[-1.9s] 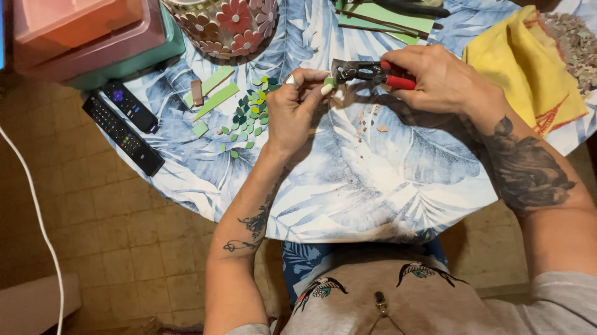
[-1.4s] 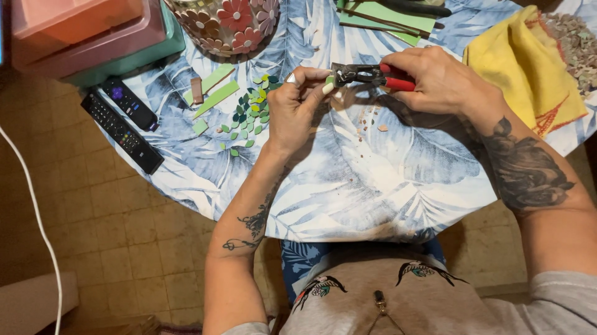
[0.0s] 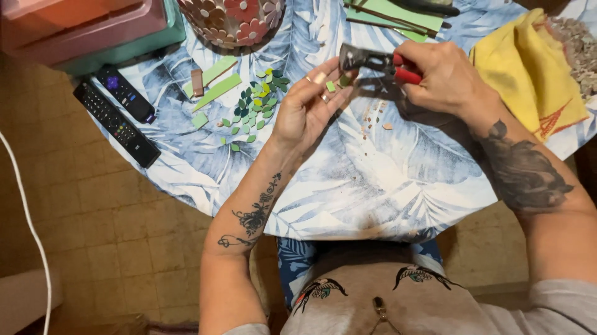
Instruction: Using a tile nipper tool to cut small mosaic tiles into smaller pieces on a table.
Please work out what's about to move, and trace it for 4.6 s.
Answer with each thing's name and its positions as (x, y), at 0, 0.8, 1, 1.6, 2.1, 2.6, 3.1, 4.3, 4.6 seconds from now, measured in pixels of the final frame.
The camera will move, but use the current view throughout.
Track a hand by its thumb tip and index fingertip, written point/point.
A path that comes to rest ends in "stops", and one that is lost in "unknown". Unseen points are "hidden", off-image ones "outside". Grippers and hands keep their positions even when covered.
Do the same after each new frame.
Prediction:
red-handled tile nipper: (381, 64) (365, 93) (365, 96) (373, 76) (377, 69) (367, 82) (370, 83) stops
leaf-shaped green tile piece: (331, 87) hidden hidden (363, 98) (343, 87) (319, 74) (326, 76) stops
small green tile piece with tan back: (344, 81) hidden hidden hidden hidden (332, 104) stops
left hand: (326, 81)/(339, 61) (351, 101)/(360, 80) (359, 104)/(365, 91) (352, 113)/(365, 82) (350, 92)/(350, 105) (313, 75)/(317, 92) (319, 79)/(321, 93) stops
right hand: (412, 79)/(405, 69) (363, 108)/(365, 82) (378, 104)/(369, 85) (369, 102)/(372, 79) (383, 94)/(375, 77) (393, 102)/(374, 76) (393, 104)/(377, 72) (398, 102)/(387, 81) (396, 104)/(378, 74)

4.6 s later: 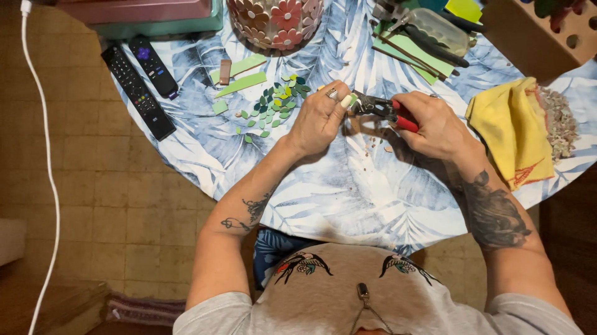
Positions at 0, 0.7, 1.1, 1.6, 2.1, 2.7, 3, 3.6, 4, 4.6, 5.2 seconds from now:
red-handled tile nipper: (384, 109) (386, 110) (386, 112) (386, 112) (387, 111) (386, 112) (386, 113) (387, 112) (387, 110) (398, 95) (389, 107)
leaf-shaped green tile piece: (353, 99) (355, 101) (355, 103) (356, 104) (355, 103) (355, 106) (356, 108) (355, 105) (355, 102) (366, 112) (372, 116)
left hand: (347, 98)/(345, 111) (350, 101)/(350, 109) (351, 102)/(350, 112) (351, 101)/(350, 113) (350, 101)/(350, 111) (351, 104)/(348, 113) (351, 104)/(350, 115) (351, 102)/(350, 113) (349, 98)/(350, 110) (362, 113)/(358, 126) (367, 114)/(365, 136)
right hand: (401, 131)/(392, 102) (404, 130)/(396, 105) (404, 132)/(396, 108) (403, 130)/(397, 108) (402, 129)/(393, 101) (402, 134)/(393, 102) (403, 136)/(394, 107) (401, 132)/(395, 107) (400, 131)/(392, 100) (404, 120)/(402, 90) (372, 132)/(375, 109)

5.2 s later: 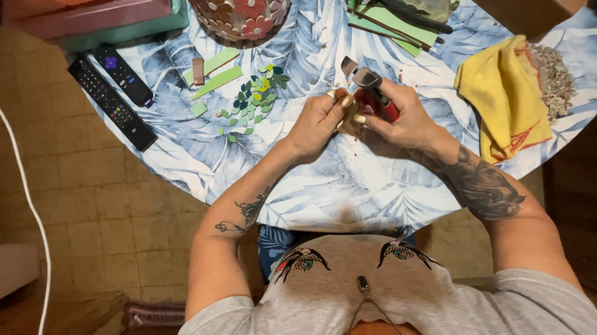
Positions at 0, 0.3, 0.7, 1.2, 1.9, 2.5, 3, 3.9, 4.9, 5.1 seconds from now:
red-handled tile nipper: (371, 88) (368, 89) (379, 76) (368, 94) stops
leaf-shaped green tile piece: (354, 100) (358, 111) (329, 84) (326, 90) stops
left hand: (348, 99)/(349, 122) (355, 103)/(355, 123) (327, 82)/(330, 96) (320, 82)/(324, 97) (321, 86)/(324, 97) (324, 86)/(325, 98) (325, 86)/(324, 99) (320, 82)/(323, 96) stops
right hand: (356, 116)/(357, 92) (363, 112)/(361, 97) (387, 103)/(382, 73) (384, 116)/(371, 85) (385, 115)/(372, 88) (386, 113)/(373, 86) (388, 114)/(375, 86) (382, 115)/(371, 86) stops

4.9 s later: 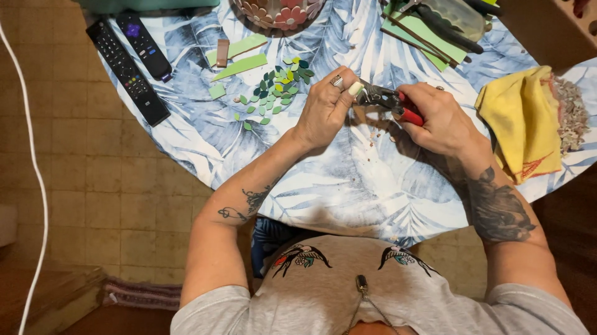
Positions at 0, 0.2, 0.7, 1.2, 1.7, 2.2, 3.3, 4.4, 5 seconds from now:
leaf-shaped green tile piece: (359, 91) (359, 91) (358, 90) (358, 94) (360, 93) (364, 90) (364, 91) (366, 99) (369, 100)
left hand: (355, 83)/(355, 98) (354, 82)/(354, 99) (353, 84)/(354, 100) (354, 89)/(352, 99) (354, 87)/(355, 97) (359, 86)/(361, 97) (360, 86)/(362, 97) (362, 97)/(358, 104) (363, 96)/(356, 108)
right hand: (404, 123)/(398, 93) (404, 122)/(397, 93) (405, 120)/(399, 99) (404, 123)/(397, 94) (407, 125)/(398, 95) (408, 121)/(399, 92) (409, 122)/(402, 91) (410, 124)/(404, 94) (419, 125)/(407, 95)

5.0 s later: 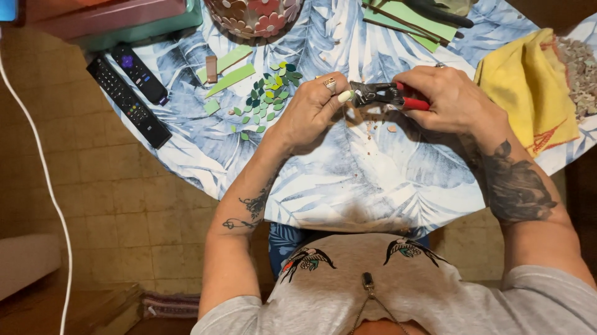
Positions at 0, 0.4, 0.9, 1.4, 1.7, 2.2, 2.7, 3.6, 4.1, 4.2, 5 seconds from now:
red-handled tile nipper: (388, 95) (388, 96) (404, 68) (409, 55) (427, 46) (425, 45) (431, 43) (417, 47) (419, 47) (419, 52) (414, 53)
leaf-shaped green tile piece: (352, 96) (352, 98) (356, 90) (354, 81) (354, 84) (357, 90) (327, 103) (277, 122) stops
small green tile piece with tan back: (342, 99) (342, 99) (342, 99) (342, 99) (342, 99) (342, 99) (342, 99) (342, 99) (342, 99) (342, 99) (359, 85)
left hand: (344, 93)/(341, 106) (348, 95)/(343, 107) (349, 87)/(352, 102) (345, 84)/(352, 75) (339, 82)/(355, 75) (349, 99)/(356, 79) (323, 114)/(326, 111) (195, 138)/(191, 135) (310, 133)/(313, 124) (321, 125)/(325, 113) (338, 83)/(347, 82)
right hand: (413, 112)/(397, 83) (412, 114)/(396, 84) (417, 91)/(413, 72) (407, 81)/(403, 62) (409, 70)/(405, 64) (407, 70)/(405, 62) (410, 69)/(412, 59) (403, 74)/(407, 66) stops

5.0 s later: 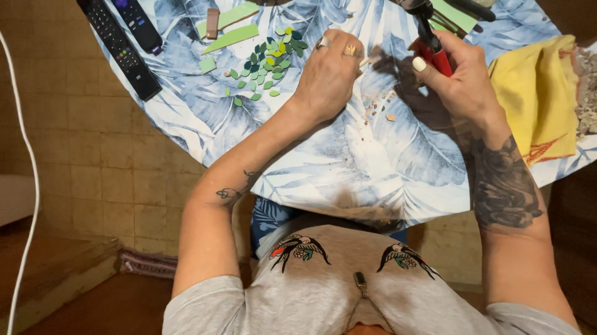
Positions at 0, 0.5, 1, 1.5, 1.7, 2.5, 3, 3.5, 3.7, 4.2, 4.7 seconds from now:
red-handled tile nipper: (427, 37) (438, 31) (431, 42) (403, 64) (399, 68) (397, 72) stops
small green tile piece with tan back: (364, 63) (371, 56) (365, 54) (355, 47) (356, 51) (357, 56) (355, 58) stops
left hand: (343, 59)/(352, 59) (357, 46)/(368, 53) (354, 48)/(361, 45) (343, 37)/(351, 33) (348, 39)/(356, 35) (350, 45)/(357, 41) (348, 49)/(347, 56) (346, 49)/(346, 62) (348, 52)/(347, 63) stops
right hand: (414, 61)/(417, 49) (423, 54)/(423, 47) (422, 71)/(429, 42) (415, 92)/(413, 56) (410, 94)/(408, 57) (407, 98)/(404, 61) (407, 99)/(403, 66) (406, 102)/(400, 65) (409, 101)/(403, 68) (415, 97)/(410, 71) (413, 98)/(404, 63)

